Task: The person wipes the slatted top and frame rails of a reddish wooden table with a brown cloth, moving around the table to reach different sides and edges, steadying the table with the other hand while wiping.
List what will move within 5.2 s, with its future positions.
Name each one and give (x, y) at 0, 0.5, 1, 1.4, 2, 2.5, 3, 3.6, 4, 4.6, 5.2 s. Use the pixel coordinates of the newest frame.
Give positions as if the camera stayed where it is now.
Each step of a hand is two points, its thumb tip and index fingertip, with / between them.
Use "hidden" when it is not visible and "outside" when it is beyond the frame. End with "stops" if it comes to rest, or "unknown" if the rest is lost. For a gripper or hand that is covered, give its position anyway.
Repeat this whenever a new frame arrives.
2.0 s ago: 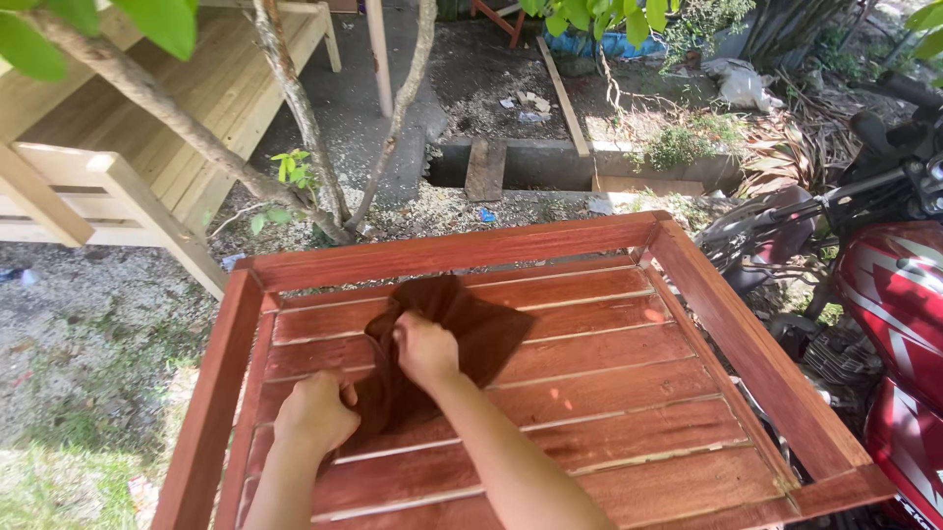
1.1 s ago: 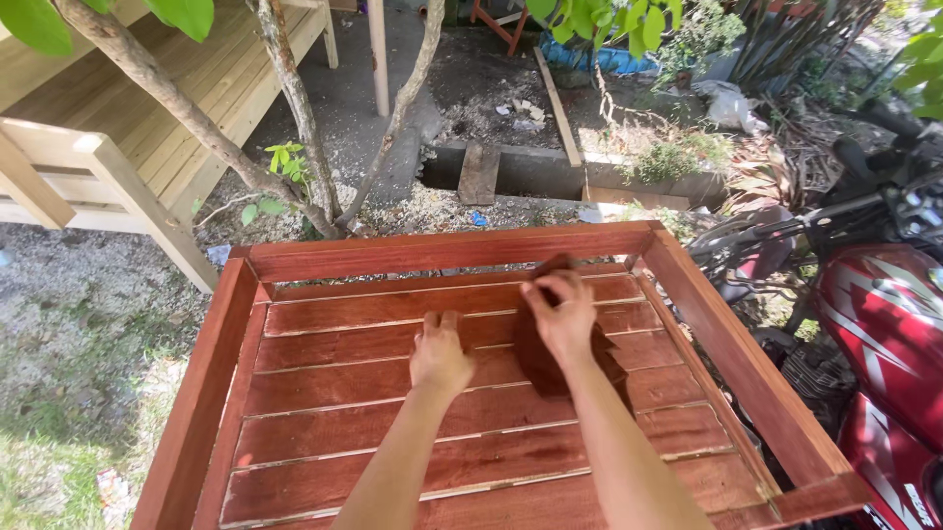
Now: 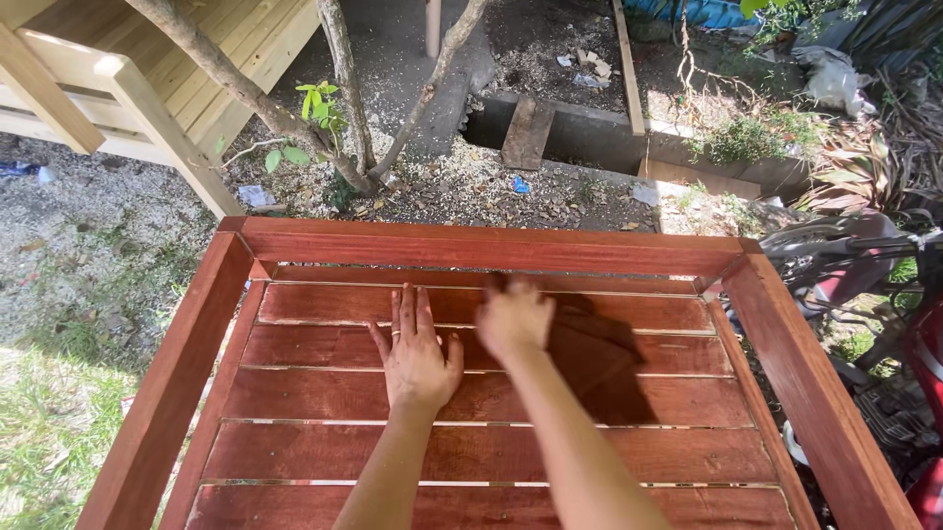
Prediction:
brown cloth: (578, 346) (741, 364) (694, 369) (776, 351) (774, 345) (755, 329) (779, 359) (763, 338) (764, 343) (748, 342) (752, 339)
left hand: (450, 335)/(418, 287) (475, 351)/(442, 302) (548, 348)/(517, 301) (655, 323)/(630, 284) (651, 322)/(635, 287) (648, 320)/(634, 285) (659, 334)/(650, 293) (659, 329)/(646, 295) (656, 334)/(644, 303) stops
right hand: (483, 309)/(491, 285) (685, 307)/(693, 281) (586, 324)/(581, 290) (735, 279)/(744, 265) (704, 287)/(706, 286) (711, 274)/(715, 269) (723, 307)/(741, 297) (725, 282)/(736, 271) (717, 293)/(718, 273) (722, 305)/(734, 300) (716, 304)/(726, 285)

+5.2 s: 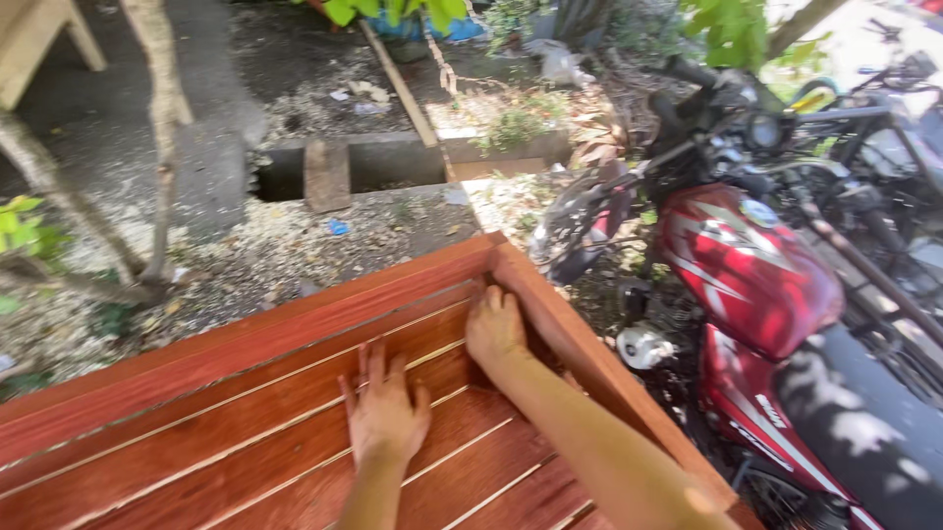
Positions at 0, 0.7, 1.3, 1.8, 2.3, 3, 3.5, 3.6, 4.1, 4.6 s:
brown cloth: (516, 336) (522, 339) (512, 350) (476, 389) (465, 374) (485, 355) (473, 340) (472, 342) (455, 408) (471, 347)
left hand: (417, 382)/(401, 353) (417, 383)/(404, 360) (412, 383)/(396, 344) (411, 377)/(404, 344) (434, 370)/(424, 351) (443, 394)/(428, 371) (438, 386)/(414, 354) (438, 385)/(415, 353) (409, 370)/(387, 345) (429, 369)/(410, 354)
right hand: (477, 317)/(481, 295) (466, 310)/(480, 281) (469, 380)/(448, 360) (476, 371)/(480, 317) (471, 337)/(480, 328) (427, 341)/(453, 321) (457, 303)/(488, 288) (453, 303)/(490, 288) (452, 357)/(442, 346) (470, 314)/(490, 303)

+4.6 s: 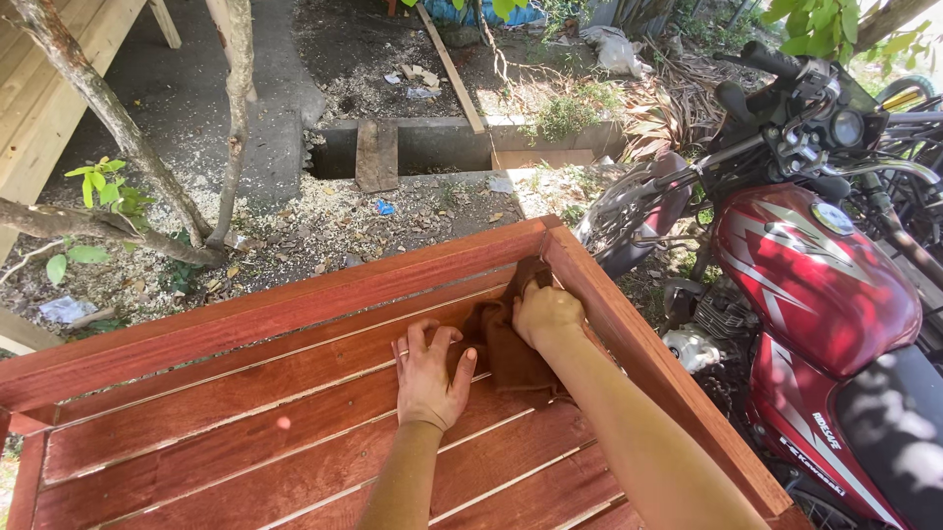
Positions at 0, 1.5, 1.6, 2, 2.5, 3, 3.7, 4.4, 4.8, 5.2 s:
brown cloth: (516, 336) (503, 328) (502, 328) (500, 327) (500, 323) (499, 329) (501, 330) (500, 346) (499, 333) (499, 334)
right hand: (517, 303)/(537, 294) (511, 290)/(521, 288) (511, 290)/(523, 289) (513, 287)/(522, 292) (512, 285)/(527, 288) (513, 290)/(526, 289) (517, 292)/(529, 289) (509, 322)/(519, 332) (509, 283)/(521, 284) (516, 285)/(525, 275)

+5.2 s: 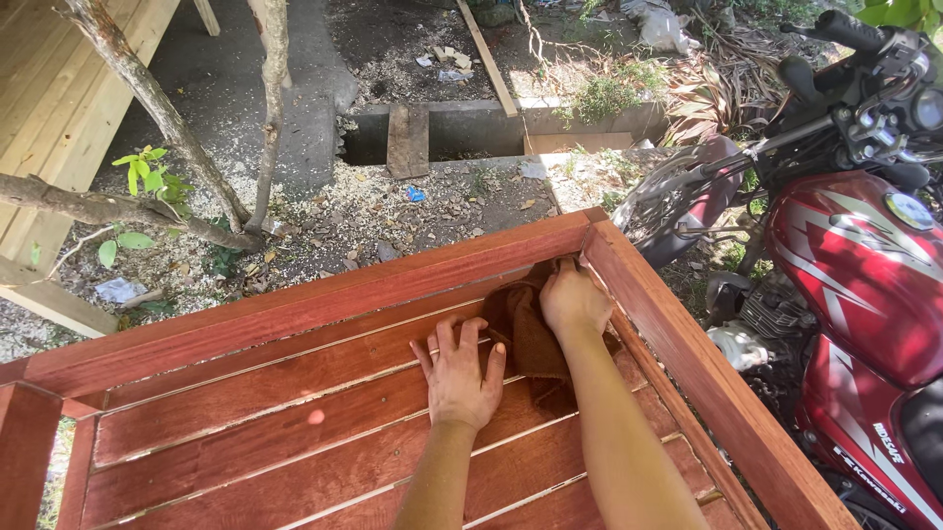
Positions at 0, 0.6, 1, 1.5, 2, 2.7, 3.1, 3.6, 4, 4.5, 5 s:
brown cloth: (535, 327) (538, 330) (389, 374) (200, 433) (524, 350) (222, 403) (368, 368) (332, 385) (281, 386) (443, 363) (231, 393)
left hand: (502, 346)/(481, 321) (467, 342)/(457, 325) (263, 399)/(263, 378) (116, 513)/(102, 481) (213, 498)/(164, 471) (213, 504)/(138, 484) (200, 505)/(134, 494) (213, 506)/(154, 484) (191, 513)/(129, 500) (209, 498)/(151, 481) (213, 500)/(149, 484)
right hand: (556, 276)/(565, 265) (493, 322)/(527, 286) (332, 374)/(365, 339) (141, 464)/(167, 406) (497, 329)/(521, 300) (149, 419)/(148, 374) (338, 359)/(336, 324) (279, 393)/(278, 359) (247, 394)/(253, 364) (412, 370)/(408, 324) (178, 427)/(174, 393)

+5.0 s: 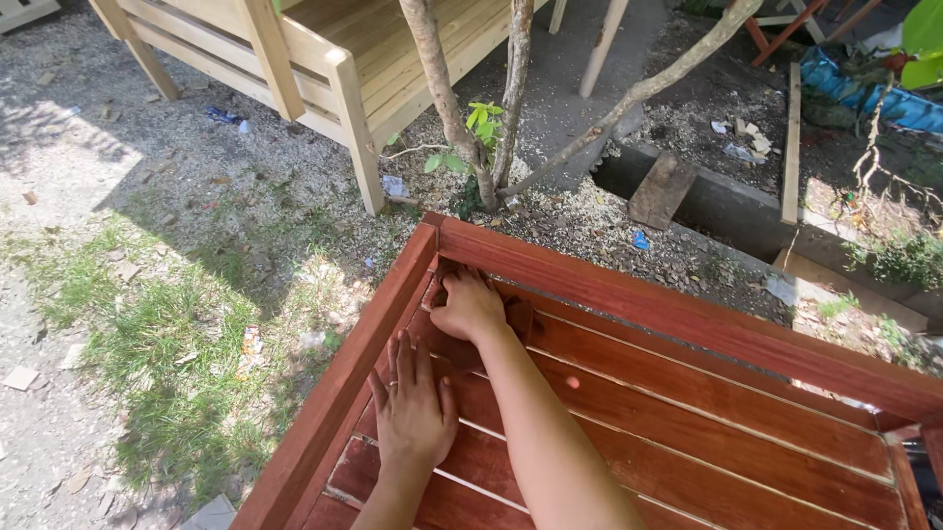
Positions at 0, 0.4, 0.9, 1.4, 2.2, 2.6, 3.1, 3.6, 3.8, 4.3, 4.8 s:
brown cloth: (479, 312) (465, 328) (526, 369) (720, 465) (447, 321) (496, 323) (612, 389) (808, 491) (802, 492) (824, 522) (489, 348)
left hand: (442, 381)/(414, 338) (440, 384)/(394, 333) (430, 371)/(401, 328) (437, 376)/(409, 336) (433, 380)/(399, 338) (429, 367)/(399, 332) (453, 372)/(428, 334) (605, 429)/(582, 378) (625, 441)/(602, 388) (607, 431)/(587, 378) (481, 415)/(458, 357)
right hand: (438, 311)/(445, 285) (417, 326)/(440, 290) (487, 388)/(508, 339) (677, 438)/(718, 409) (418, 301)/(426, 281) (476, 315)/(482, 289) (599, 357)/(606, 333) (809, 445)/(823, 424) (816, 456)/(850, 439) (782, 479)/(831, 451) (451, 355)/(474, 319)

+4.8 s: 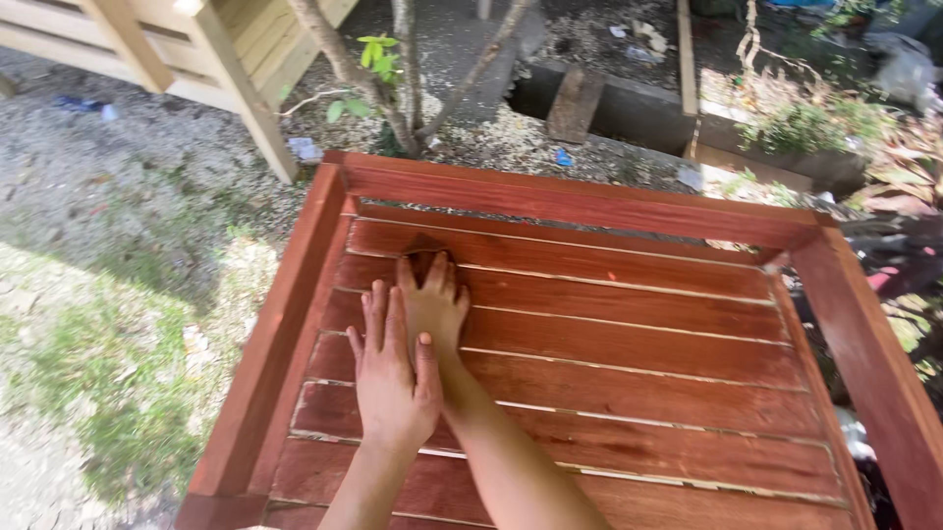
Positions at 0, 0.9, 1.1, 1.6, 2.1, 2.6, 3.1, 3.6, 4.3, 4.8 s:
brown cloth: (427, 280) (520, 389) (680, 417) (737, 442) (326, 363) (487, 402) (503, 383) (417, 341) (431, 336) (368, 323)
left hand: (425, 334)/(392, 288) (437, 391)/(399, 344) (498, 390)/(465, 339) (487, 394)/(460, 344) (294, 414)/(275, 351) (366, 416)/(348, 356) (349, 424)/(333, 373) (366, 409)/(333, 367) (347, 397)/(303, 363) (344, 392)/(296, 356)
right hand: (392, 294)/(407, 255) (513, 381)/(499, 334) (668, 412)/(664, 359) (718, 436)/(729, 378) (287, 367)/(302, 312) (477, 413)/(457, 364) (490, 411)/(460, 360) (403, 374)/(370, 344) (413, 362)/(374, 334) (350, 352)/(314, 333)

